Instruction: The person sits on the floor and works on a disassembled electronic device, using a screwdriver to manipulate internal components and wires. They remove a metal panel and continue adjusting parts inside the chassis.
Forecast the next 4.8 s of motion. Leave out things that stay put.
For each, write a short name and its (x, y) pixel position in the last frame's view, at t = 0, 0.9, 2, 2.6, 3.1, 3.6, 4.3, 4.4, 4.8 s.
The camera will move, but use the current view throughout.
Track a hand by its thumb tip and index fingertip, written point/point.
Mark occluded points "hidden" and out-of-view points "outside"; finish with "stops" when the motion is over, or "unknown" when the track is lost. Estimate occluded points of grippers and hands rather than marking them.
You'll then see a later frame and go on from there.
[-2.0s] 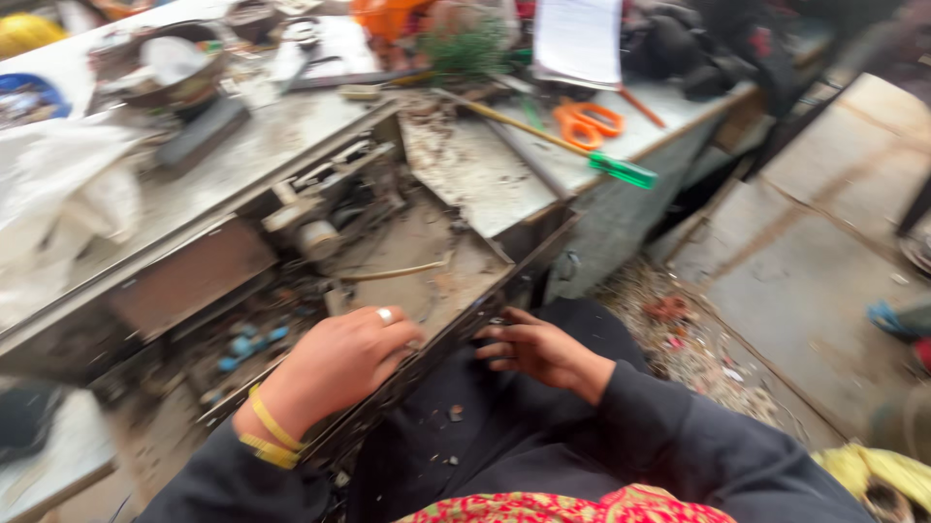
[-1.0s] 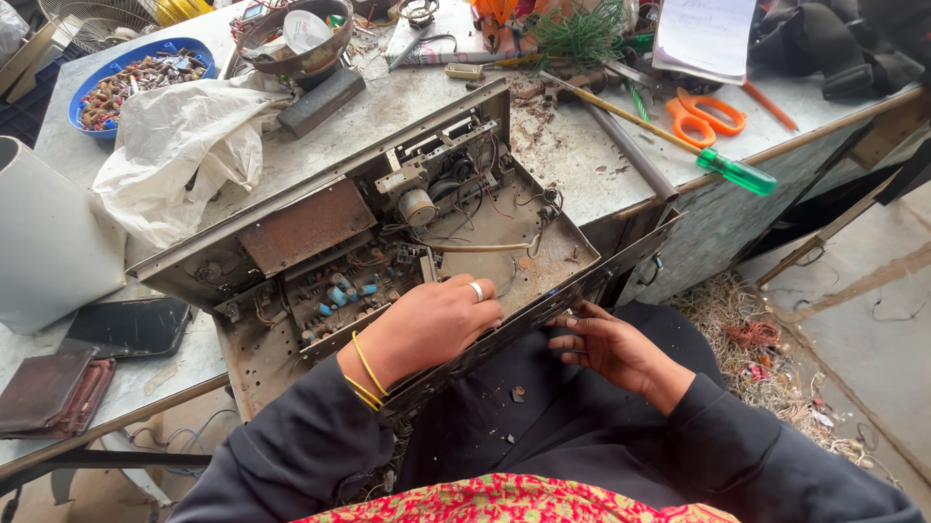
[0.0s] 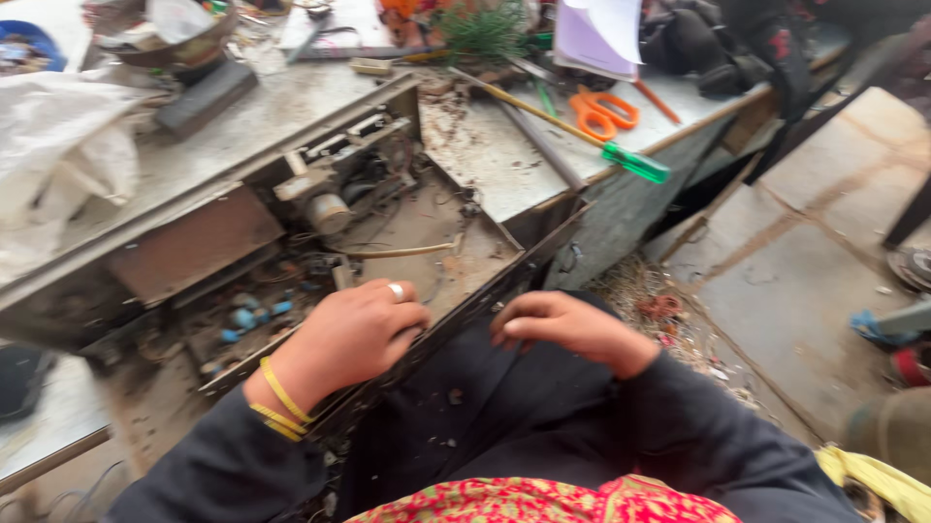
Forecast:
green-handled screwdriver with yellow shaft: (573, 129) (577, 132) (588, 428) (591, 430) (597, 433) (607, 446) (625, 423) (652, 385) (569, 218)
left hand: (413, 334)/(420, 327) (422, 328)/(425, 329) (417, 324)/(421, 324) (418, 326)/(423, 327) (424, 345)/(423, 328) (419, 347)/(425, 327) (419, 321)/(423, 318) (418, 325)/(425, 319) (430, 344)/(424, 313)
right hand: (513, 327)/(497, 331) (621, 164)/(622, 136) (656, 464)/(624, 445) (659, 463)/(626, 456) (665, 461)/(631, 460) (675, 470)/(643, 477) (695, 478)/(678, 444) (727, 450)/(707, 419) (623, 266)/(615, 234)

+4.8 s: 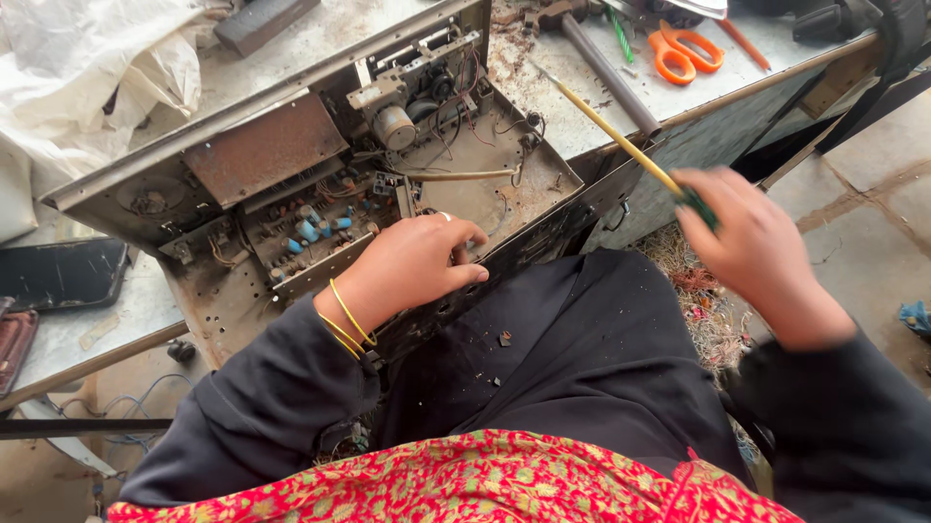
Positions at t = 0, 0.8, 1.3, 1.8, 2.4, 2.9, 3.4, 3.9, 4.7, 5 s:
green-handled screwdriver with yellow shaft: (640, 157) (579, 91) stops
black perforated metal panel: (512, 254) (481, 266) (505, 259) (514, 256) (516, 255) (518, 256) (521, 250) (529, 252) (518, 248) (519, 248)
open metal cassette deck chassis: (337, 189) (331, 194) (352, 190) (342, 191) (345, 190) (346, 185) stops
left hand: (480, 277)/(475, 247) (463, 261)/(458, 254) (473, 252)/(467, 243) (480, 255)/(472, 248) (485, 277)/(468, 256) (483, 263)/(471, 254) (490, 254)/(480, 247) (494, 253)/(484, 244) (485, 265)/(482, 248) (487, 267)/(483, 250)
right hand: (687, 215)/(683, 181) (488, 271)/(488, 250) (485, 278)/(487, 257) (488, 273)/(497, 265) (519, 268)/(529, 260) (566, 257)/(587, 229) (574, 244)/(606, 216) (587, 250)/(600, 224) (501, 267)/(510, 255) (499, 263)/(508, 258)

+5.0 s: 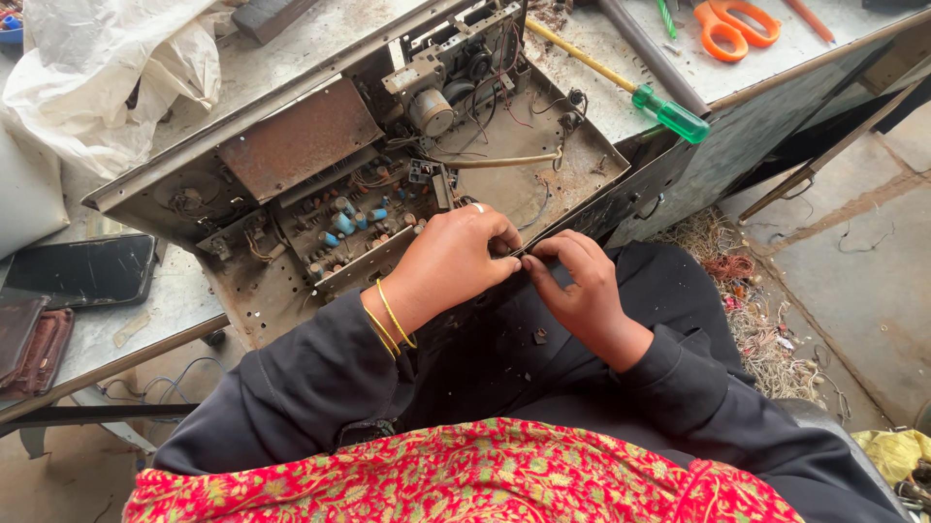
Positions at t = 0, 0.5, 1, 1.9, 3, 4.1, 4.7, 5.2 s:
black perforated metal panel: (548, 244) (548, 246) (547, 244) (548, 243) (543, 252) (541, 251) (548, 268) (546, 254)
left hand: (515, 265)/(511, 246) (506, 274)/(506, 247) (509, 268)/(509, 247) (513, 271)/(507, 245) (511, 277)/(508, 245) (494, 278)/(496, 247) (506, 289)/(503, 263) (509, 287)/(505, 261)
right hand: (527, 259)/(537, 254) (521, 264)/(531, 257) (522, 258)/(534, 258) (524, 257)/(532, 252) (652, 157)/(666, 140) (628, 210)/(689, 174) (634, 239)/(671, 207) (522, 278)/(532, 264)

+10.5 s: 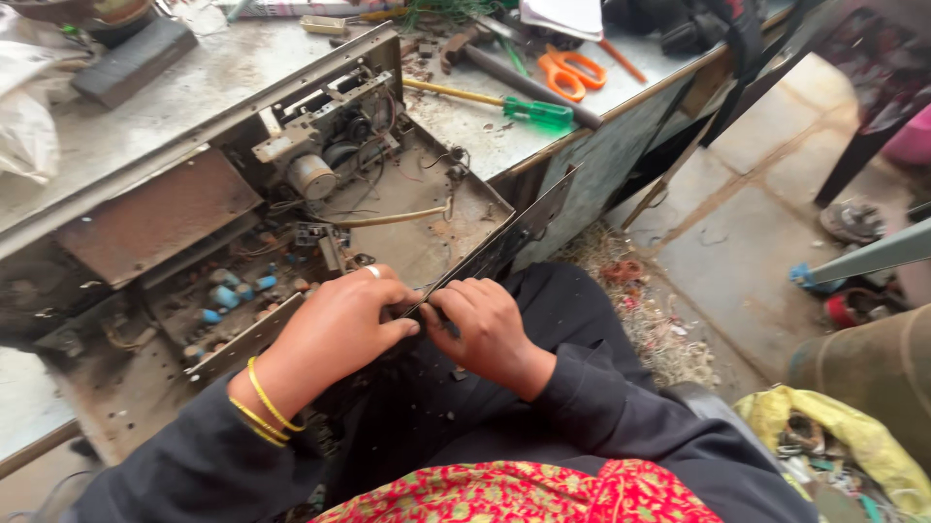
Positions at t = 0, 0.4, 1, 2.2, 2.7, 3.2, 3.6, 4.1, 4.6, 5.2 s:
black perforated metal panel: (436, 293) (433, 295) (425, 298) (421, 299) (420, 303) (415, 301) (415, 296) (434, 303) (442, 292) (448, 292)
left hand: (410, 330)/(411, 302) (409, 334)/(411, 300) (405, 327)/(409, 298) (401, 300)/(406, 291) (401, 302)/(405, 295) (399, 299)/(402, 292) (398, 297)/(400, 289) (410, 301)/(408, 293) stops
right hand: (424, 310)/(436, 305) (419, 313)/(430, 308) (419, 322)/(419, 309) (423, 322)/(420, 305) (415, 315)/(427, 303) (412, 317)/(418, 303) (415, 319)/(414, 302) (424, 318)/(432, 305) (435, 307)/(437, 297) (445, 312)/(442, 297)

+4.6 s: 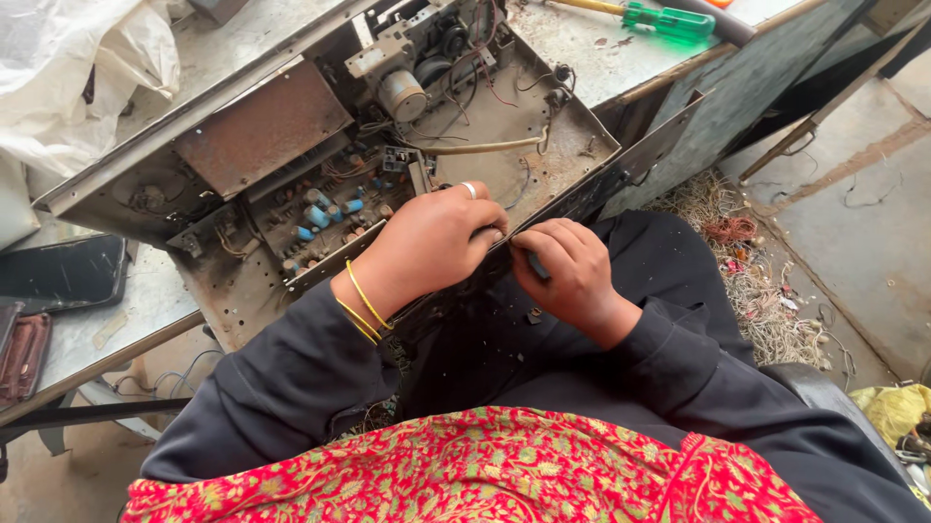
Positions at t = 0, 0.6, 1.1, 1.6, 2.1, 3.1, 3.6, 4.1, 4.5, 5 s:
black perforated metal panel: (524, 235) (530, 235) (529, 233) (539, 232) (532, 234) (511, 239) (511, 242) (505, 237) (494, 240) (497, 247)
open metal cassette deck chassis: (346, 169) (347, 170) (355, 169) (354, 171) (351, 170) (339, 172) (341, 165) (353, 160) (354, 149) (351, 164)
left hand: (495, 236)/(498, 230) (491, 237)/(500, 233) (505, 237)/(497, 230) (515, 230)/(496, 227) (495, 235)/(504, 230) (474, 238)/(481, 236) (470, 245)/(482, 237) (449, 258)/(473, 239) (446, 258)/(464, 239) (464, 256)/(474, 233)
right hand: (514, 250)/(518, 239) (524, 256)/(523, 241) (586, 239)/(576, 197) (525, 298)/(530, 218) (525, 297)/(527, 220) (690, 188)/(642, 157) outside outside (529, 304)/(513, 222) (531, 311)/(502, 238)

